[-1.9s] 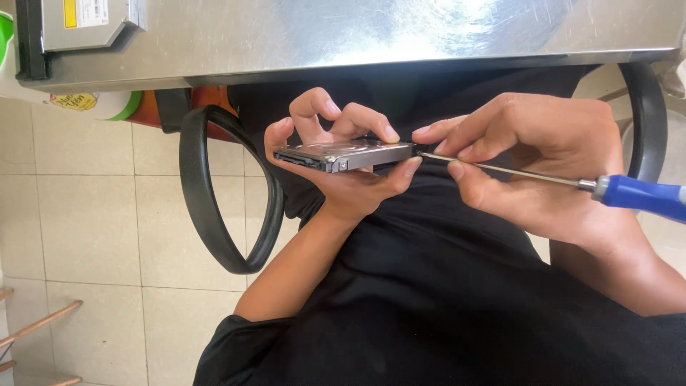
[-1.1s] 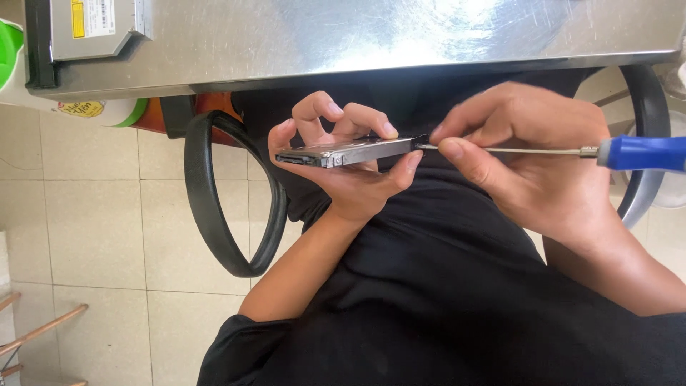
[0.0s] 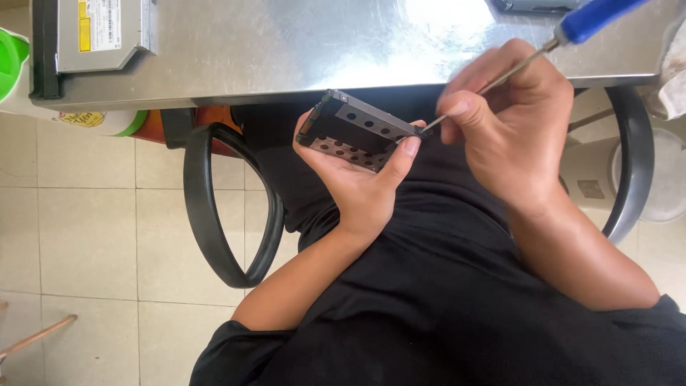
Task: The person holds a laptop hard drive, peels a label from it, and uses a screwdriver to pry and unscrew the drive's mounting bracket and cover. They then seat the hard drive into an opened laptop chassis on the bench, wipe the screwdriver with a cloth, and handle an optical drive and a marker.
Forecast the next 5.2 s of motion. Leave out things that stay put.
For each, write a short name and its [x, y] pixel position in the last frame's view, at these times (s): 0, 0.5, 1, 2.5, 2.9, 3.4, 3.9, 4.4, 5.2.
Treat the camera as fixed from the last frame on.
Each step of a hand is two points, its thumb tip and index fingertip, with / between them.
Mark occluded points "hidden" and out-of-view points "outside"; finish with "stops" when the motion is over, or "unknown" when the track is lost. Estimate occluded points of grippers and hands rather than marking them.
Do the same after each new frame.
silver laptop hard drive in caddy: [357, 132] [354, 120] [352, 118] [340, 83] [381, 78] [396, 97] [398, 98] [454, 112] [514, 97]
blue-handled screwdriver: [553, 44] [524, 29] [520, 25] [426, 23] [445, 0] stops
left hand: [409, 140]/[330, 113] [402, 129]/[332, 108] [401, 126]/[333, 104] [356, 88]/[315, 43] [394, 86]/[349, 38] [412, 115]/[345, 53] [416, 120]/[347, 47] [405, 135]/[399, 119] [436, 127]/[491, 101]
right hand: [450, 100]/[468, 101] [438, 75]/[433, 83] [437, 72]/[424, 90] [474, 47]/[480, 41] [446, 122]/[448, 89] [457, 150]/[467, 104] [445, 156]/[471, 115] [522, 131]/[554, 81] [566, 107]/outside

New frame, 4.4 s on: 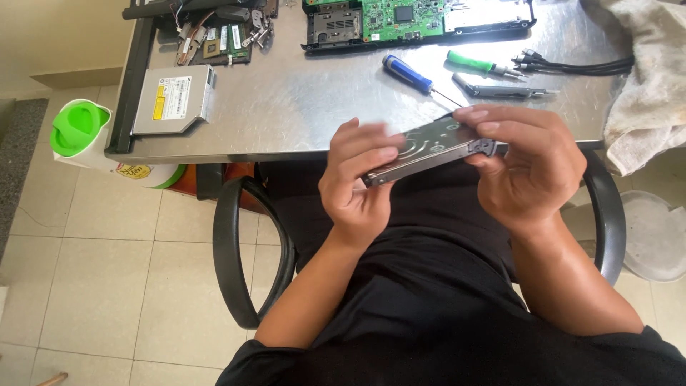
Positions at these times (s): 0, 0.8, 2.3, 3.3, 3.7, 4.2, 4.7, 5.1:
silver laptop hard drive in caddy: [427, 150] [465, 141] [471, 136] [441, 162] [428, 194] [435, 192] [433, 163] [433, 168]
left hand: [395, 166]/[390, 154] [418, 163]/[450, 143] [449, 168]/[448, 147] [427, 159]/[435, 143] [414, 150]/[440, 171] [407, 151]/[442, 143] [424, 173]/[433, 151] [428, 177]/[433, 156]
right hand: [471, 161]/[488, 131] [492, 144]/[485, 75] [507, 104]/[484, 104] [438, 150]/[457, 105] [450, 166]/[442, 134] [463, 174]/[457, 143] [464, 161]/[468, 129] [465, 169]/[470, 137]

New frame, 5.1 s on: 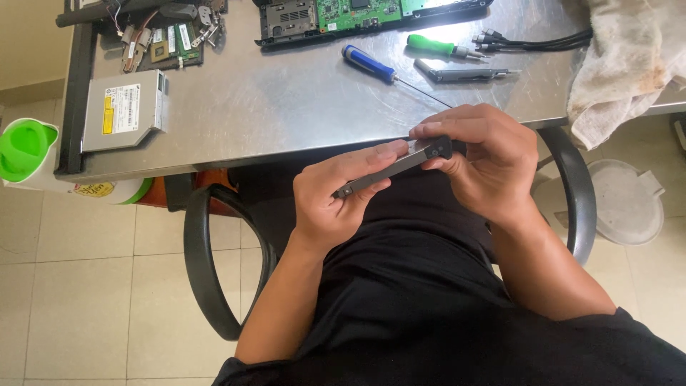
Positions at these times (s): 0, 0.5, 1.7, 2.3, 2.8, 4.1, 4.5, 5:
silver laptop hard drive in caddy: [393, 166] [394, 163] [409, 140] [410, 164] [413, 148] [415, 140] [437, 130] [444, 136]
left hand: [390, 176]/[392, 155] [392, 172]/[389, 157] [383, 185]/[329, 86] [405, 168]/[384, 121] [401, 158]/[374, 118] [375, 146]/[355, 117] [398, 155]/[382, 127] [400, 158]/[389, 137]
right hand: [426, 165]/[429, 131] [426, 167]/[428, 126] [447, 195]/[450, 160] [418, 235]/[404, 139] [445, 201]/[432, 154] [453, 174]/[451, 125] [478, 136]/[495, 104] [485, 142]/[501, 110]

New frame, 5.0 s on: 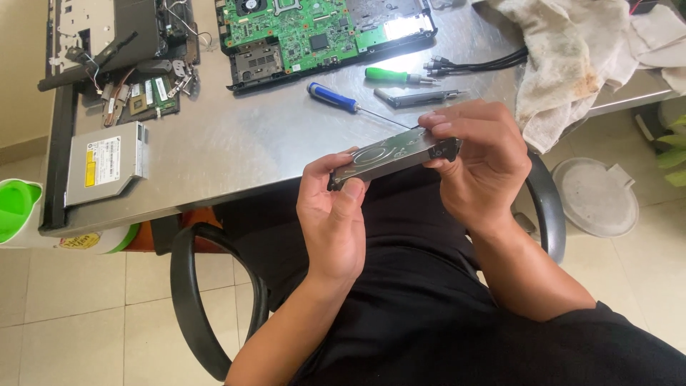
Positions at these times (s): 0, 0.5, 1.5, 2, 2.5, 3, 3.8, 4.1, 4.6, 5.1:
silver laptop hard drive in caddy: [393, 157] [403, 162] [410, 159] [409, 158] [410, 160] [410, 163] [302, 151] [303, 150] [310, 147] [343, 174]
blue-handled screwdriver: [354, 106] [354, 106] [354, 106] [354, 106] [354, 106] [354, 106] [354, 106] [353, 108] [416, 73] [442, 149]
left hand: [358, 181]/[348, 162] [407, 222]/[364, 201] [374, 183]/[385, 168] [374, 183]/[384, 166] [375, 185]/[386, 169] [378, 189]/[382, 168] [308, 174]/[284, 152] [305, 180]/[293, 157] [318, 165]/[314, 146] [342, 182]/[332, 174]
right hand: [427, 159]/[439, 130] [466, 166]/[469, 123] [446, 153]/[458, 118] [446, 152]/[457, 120] [446, 155]/[457, 122] [443, 152]/[457, 120] [402, 130]/[400, 117] [402, 122]/[403, 119] [392, 122]/[405, 121] [383, 149]/[383, 147]

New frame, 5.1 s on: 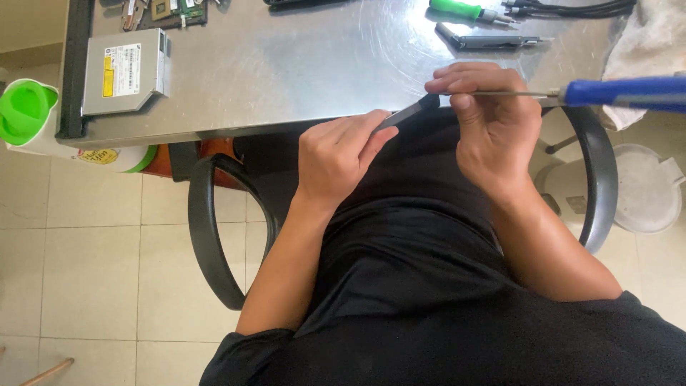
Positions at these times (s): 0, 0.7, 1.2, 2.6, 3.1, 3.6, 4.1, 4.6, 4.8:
silver laptop hard drive in caddy: [399, 117] [405, 137] [407, 138] [385, 79] [391, 77] [403, 90] [412, 95] [418, 81] [425, 57]
blue-handled screwdriver: [562, 93] [516, 31] [490, 35] outside outside stops
left hand: [393, 127]/[383, 117] [397, 138]/[386, 132] [398, 140]/[389, 135] [386, 104]/[385, 90] [390, 98]/[385, 71] [394, 103]/[383, 87] [396, 108]/[394, 87] [394, 95]/[374, 81] [370, 119]/[321, 19]
right hand: [460, 91]/[458, 89] [445, 91]/[446, 101] [441, 103]/[445, 106] [589, 39]/[596, 50] [435, 103]/[442, 42] [432, 87]/[450, 53] [437, 83]/[441, 57] [434, 74]/[443, 70] [438, 49]/[451, 54]

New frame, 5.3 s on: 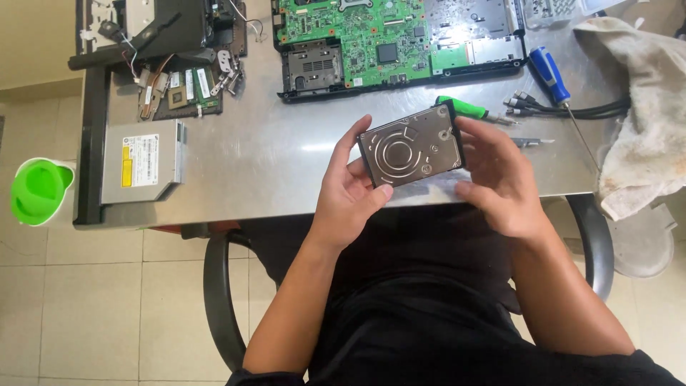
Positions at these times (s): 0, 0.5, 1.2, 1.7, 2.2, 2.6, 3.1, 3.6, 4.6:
silver laptop hard drive in caddy: [412, 146] [404, 98] [265, 42] [277, 52] [290, 57] [302, 50] [304, 51] [307, 52] [301, 56]
left hand: [390, 191]/[366, 123] [370, 83]/[372, 49] [257, 61]/[239, 10] [278, 70]/[239, 28] [292, 76]/[253, 35] [310, 82]/[264, 29] [314, 86]/[289, 48] [324, 92]/[279, 39] [338, 99]/[319, 49]
right hand: [449, 183]/[461, 117] [414, 70]/[414, 47] [349, 86]/[345, 61] [344, 89]/[339, 61] [343, 86]/[338, 61] [342, 85]/[336, 56] [340, 87]/[329, 57] [341, 92]/[333, 58] [358, 81]/[345, 28]

